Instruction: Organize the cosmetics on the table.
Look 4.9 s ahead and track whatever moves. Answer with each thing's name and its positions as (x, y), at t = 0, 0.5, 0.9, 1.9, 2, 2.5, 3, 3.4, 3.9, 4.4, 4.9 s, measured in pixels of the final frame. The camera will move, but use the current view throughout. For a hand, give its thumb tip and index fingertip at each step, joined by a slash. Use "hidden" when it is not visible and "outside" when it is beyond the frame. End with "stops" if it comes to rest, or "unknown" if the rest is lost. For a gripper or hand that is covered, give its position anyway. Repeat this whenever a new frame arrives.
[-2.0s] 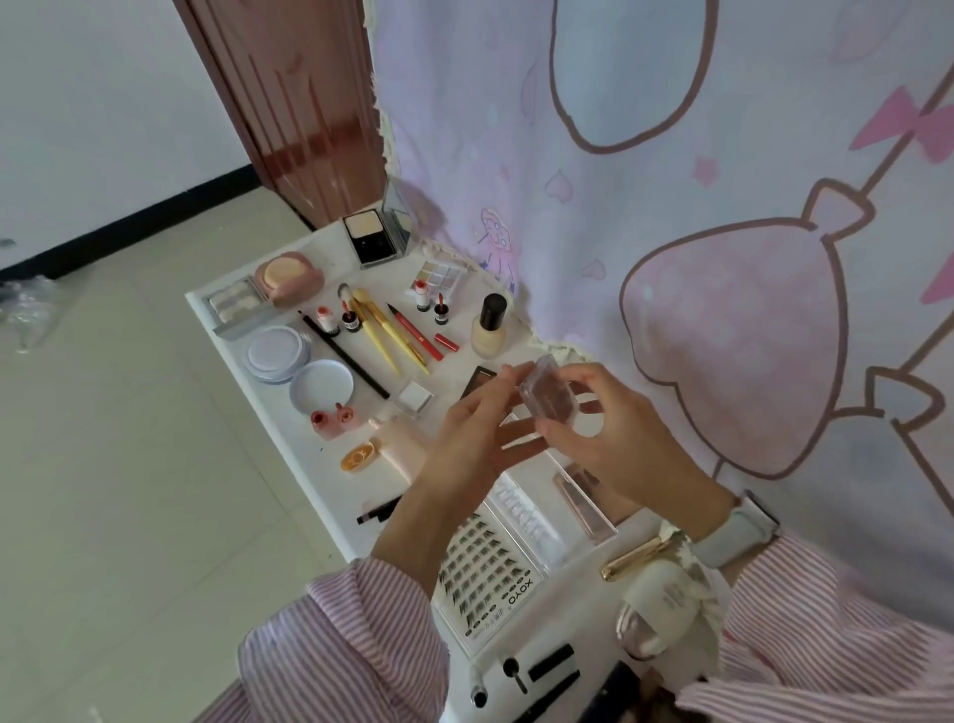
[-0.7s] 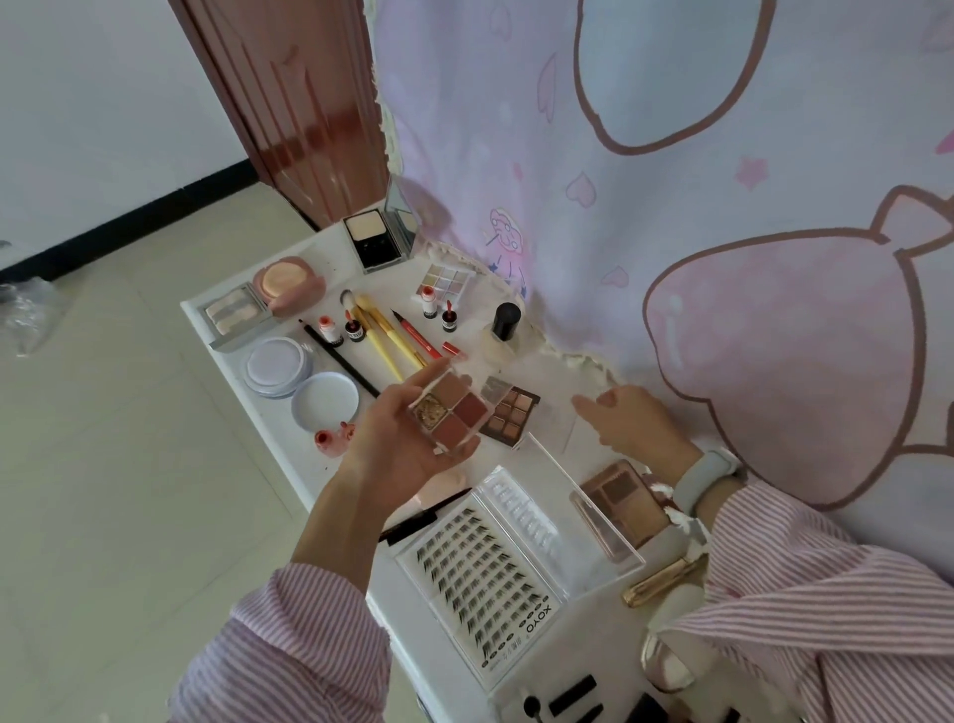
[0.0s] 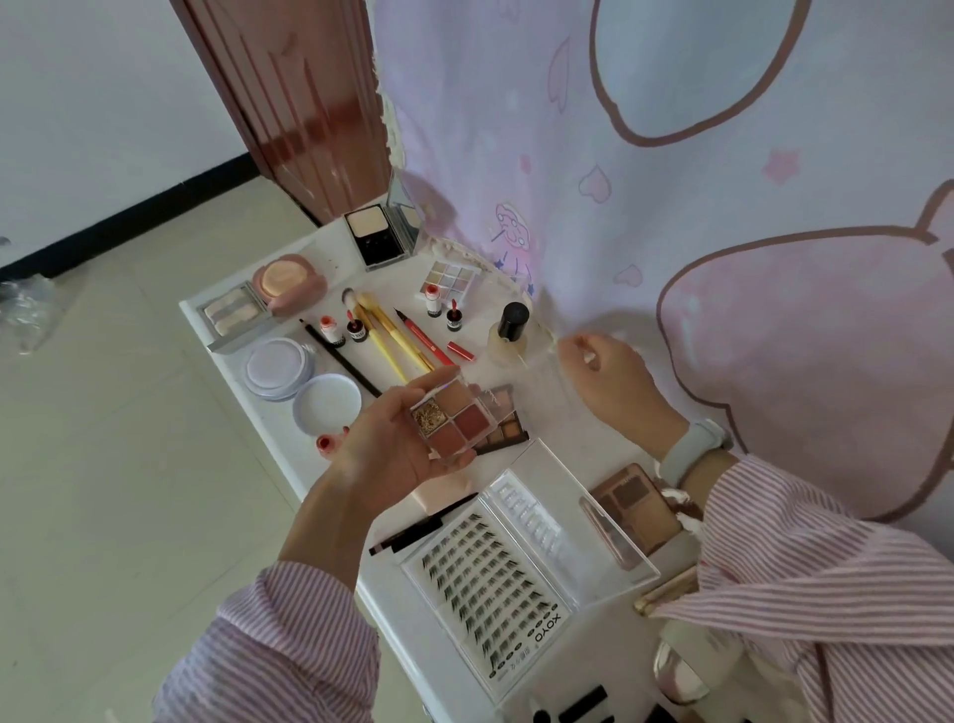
small clear four-color eyeshadow palette: (452, 417) (582, 379) (615, 445) (580, 435) stops
rose-gold contour palette: (630, 514) (630, 514) (630, 514) (630, 514) (630, 514) (630, 514) (618, 508) (655, 450) outside outside outside
left hand: (434, 394)/(466, 370) (542, 345)/(558, 354) (550, 358)/(563, 351) (518, 399)/(564, 374) (510, 405)/(555, 375) (495, 429)/(511, 396) (476, 448)/(489, 412) (470, 460)/(486, 419) (561, 716)/(614, 672) outside outside
right hand: (560, 338)/(554, 355) (663, 327)/(661, 344) (687, 392)/(671, 391) (626, 390)/(620, 368) (638, 395)/(629, 366) (603, 501)/(622, 453) (603, 512)/(608, 466) (631, 469)/(643, 409) outside/(632, 622) outside outside

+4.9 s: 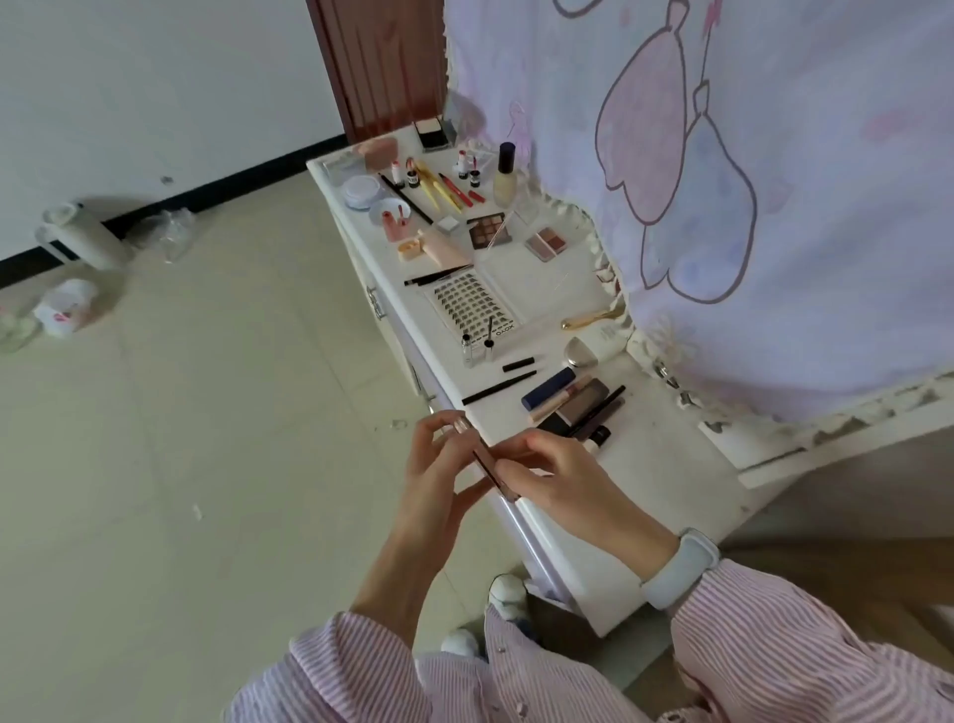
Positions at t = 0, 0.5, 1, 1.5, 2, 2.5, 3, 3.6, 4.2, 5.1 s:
rose-gold contour palette: (486, 462) (476, 500) (473, 446) (500, 444) (559, 508) (603, 503) (610, 498) stops
square taupe foundation bottle: (581, 402) (581, 402) (581, 402) (581, 402) (581, 402) (581, 402) (581, 402) (574, 426) (565, 454) (550, 435)
square black foundation cap: (553, 426) (553, 426) (553, 426) (553, 426) (553, 426) (553, 426) (553, 426) (561, 392) (599, 431) (579, 418)
left hand: (484, 431)/(475, 422) (490, 485)/(474, 462) (430, 392)/(505, 417) (461, 379)/(505, 402) (537, 446)/(578, 481) (584, 483)/(563, 473) (537, 485)/(524, 451) (532, 466)/(520, 435) (592, 461)/(565, 423) (550, 436)/(542, 413)
right hand: (494, 458)/(480, 456) (471, 517)/(480, 506) (488, 468)/(464, 427) (531, 457)/(505, 441) (616, 441)/(598, 448) (671, 460)/(657, 469) (624, 446)/(609, 421) (572, 406)/(564, 377) (576, 393)/(615, 416) (595, 391)/(591, 372)

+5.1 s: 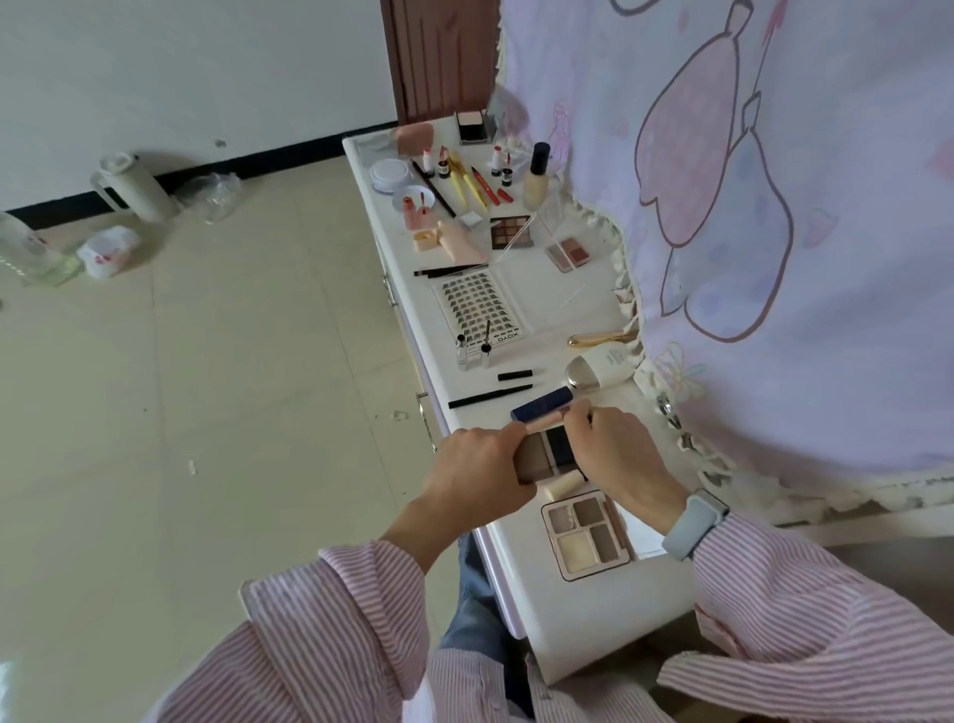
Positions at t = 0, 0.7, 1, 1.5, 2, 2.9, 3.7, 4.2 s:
square taupe foundation bottle: (531, 456) (516, 454) (518, 452) (491, 469) (426, 415) (481, 398) stops
square black foundation cap: (562, 444) (546, 445) (549, 441) (537, 461) (567, 391) (523, 344) (507, 389) (507, 389)
left hand: (526, 457)/(523, 431) (506, 465)/(501, 442) (509, 448)/(506, 432) (486, 467)/(483, 449) (471, 428)/(450, 422) (493, 412)/(481, 379) (481, 408)/(456, 367) (488, 452)/(466, 418)
right hand: (584, 417)/(585, 396) (553, 428)/(555, 424) (567, 406)/(561, 419) (513, 478)/(509, 431) (543, 399)/(553, 377) (525, 354)/(522, 324) (550, 398)/(536, 383) (571, 411)/(561, 395)

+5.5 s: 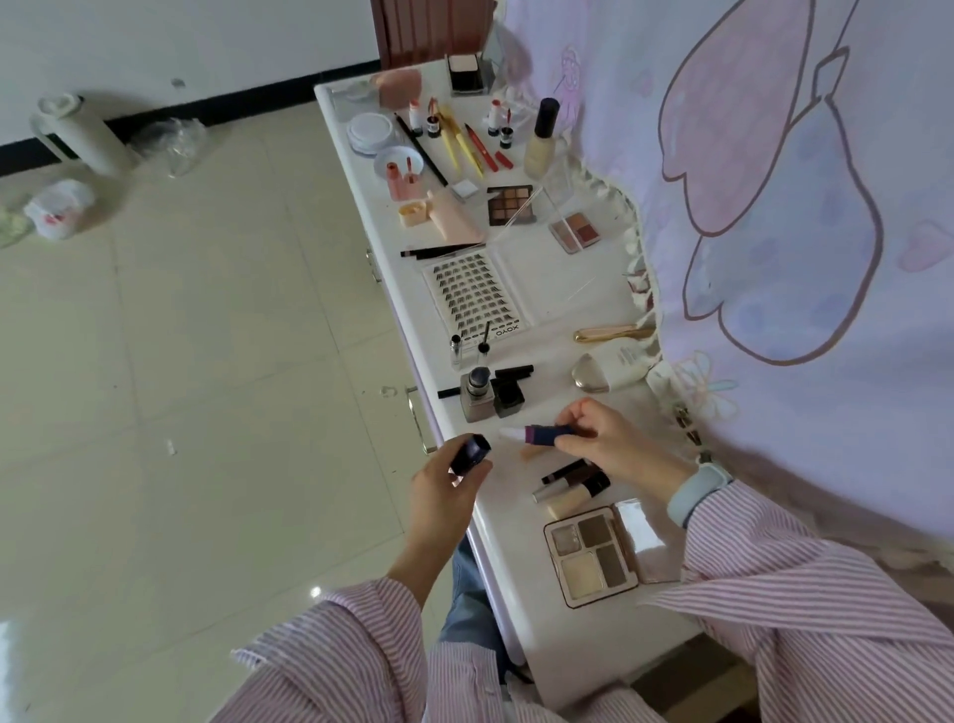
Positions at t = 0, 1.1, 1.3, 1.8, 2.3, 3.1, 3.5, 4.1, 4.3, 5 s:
navy and purple lipstick: (543, 435) (514, 426) stops
navy lipstick cap: (470, 455) (483, 434) stops
rounded white bottle: (620, 364) (620, 364) (620, 364) (610, 359) (598, 352) (504, 460) (537, 462) (432, 370) (440, 361) (596, 347)
shiny silver bottle cap: (589, 374) (589, 374) (589, 374) (582, 372) (608, 336) (562, 446) (585, 449) (537, 383) stops
left hand: (485, 461)/(481, 442) (492, 443)/(481, 427) (493, 444)/(476, 423) (486, 466)/(457, 435) (469, 459)/(447, 431) (490, 426)/(497, 433) (515, 420)/(510, 466) (433, 376)/(433, 367) (438, 366)/(443, 364) (423, 351)/(429, 335)
right hand: (552, 441)/(551, 425) (517, 438)/(515, 415) (552, 424)/(548, 406) (610, 381)/(588, 353) (603, 350)/(604, 321) (552, 437)/(544, 423) (567, 443)/(555, 410) (581, 380)/(576, 372) (587, 361)/(576, 352) (597, 345)/(597, 356)

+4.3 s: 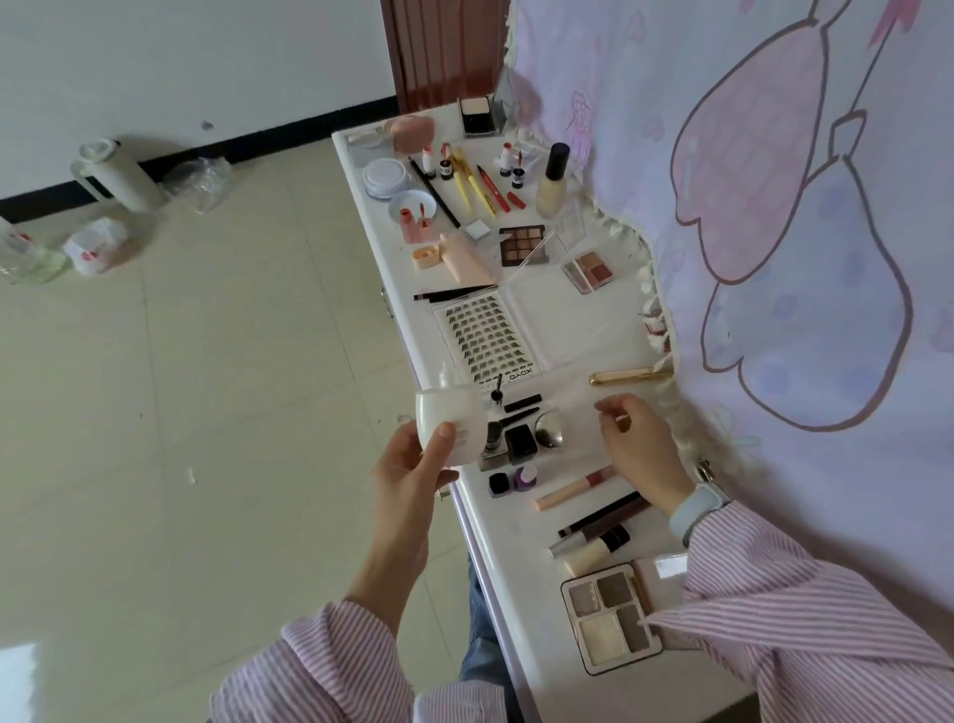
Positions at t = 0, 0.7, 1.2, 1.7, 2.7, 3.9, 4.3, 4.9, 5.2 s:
rounded white bottle: (452, 423) (612, 400) (586, 419) stops
gold mascara tube: (629, 377) (629, 377) (629, 377) (619, 373) (536, 576) (534, 518) (530, 508) (510, 498) (505, 487)
left hand: (450, 425)/(455, 421) (435, 406)/(441, 389) (495, 491)/(447, 435) (497, 491)/(443, 435) (511, 569)/(500, 544) (490, 518)/(487, 553) (480, 498)/(477, 551) (461, 494)/(468, 541) (456, 489)/(472, 527)
right hand: (602, 409)/(591, 399) (613, 394)/(613, 404) (606, 409)/(604, 409) (616, 372)/(614, 363) (541, 530)/(540, 536) (567, 469)/(561, 473) (568, 454)/(559, 468) (597, 418)/(593, 431) (612, 389)/(591, 387)

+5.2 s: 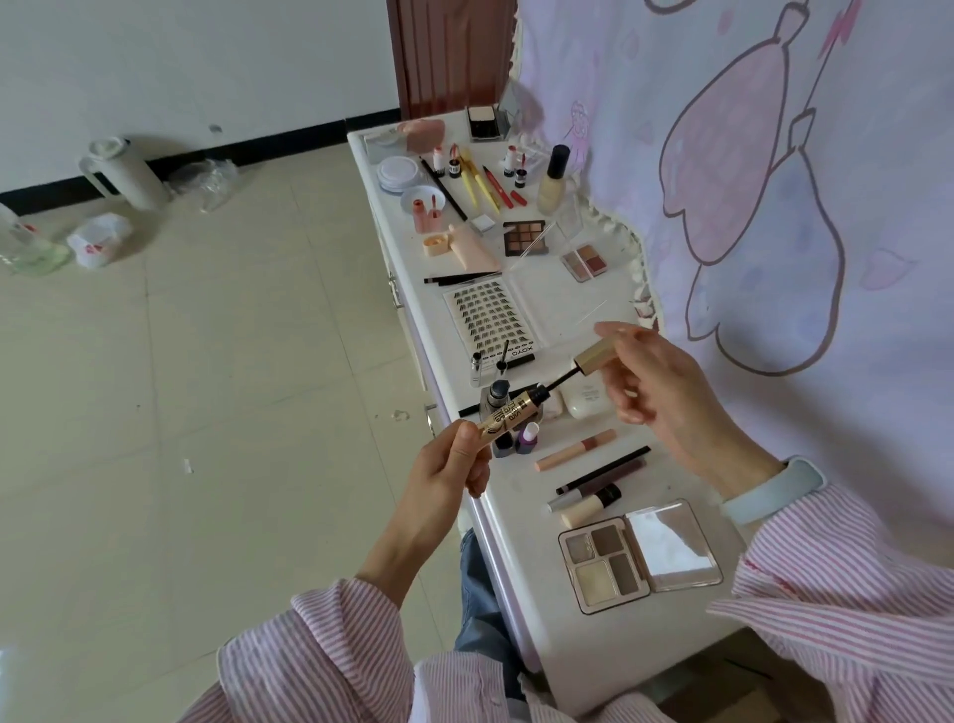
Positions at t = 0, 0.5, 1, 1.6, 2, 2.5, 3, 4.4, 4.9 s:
gold mascara tube: (519, 410) (562, 375) (616, 327) (606, 329) stops
slim peach-pink cosmetic tube: (575, 450) (575, 450) (575, 450) (575, 450) (575, 450) (575, 450) (575, 450) (580, 499) (568, 499)
left hand: (473, 420)/(485, 459) (517, 390)/(545, 409) (496, 444)/(445, 395) (493, 457)/(443, 397) (492, 456)/(444, 396) (493, 456)/(444, 397) (492, 457)/(446, 398) (549, 503)/(543, 537) (536, 496)/(527, 513)
right hand: (610, 330)/(591, 336) (564, 372)/(553, 377) (608, 333)/(609, 332) (597, 338)/(602, 330) (595, 339)/(601, 329) (592, 339)/(602, 330) (619, 369)/(622, 361) (617, 446)/(598, 440) (595, 487)/(571, 453)

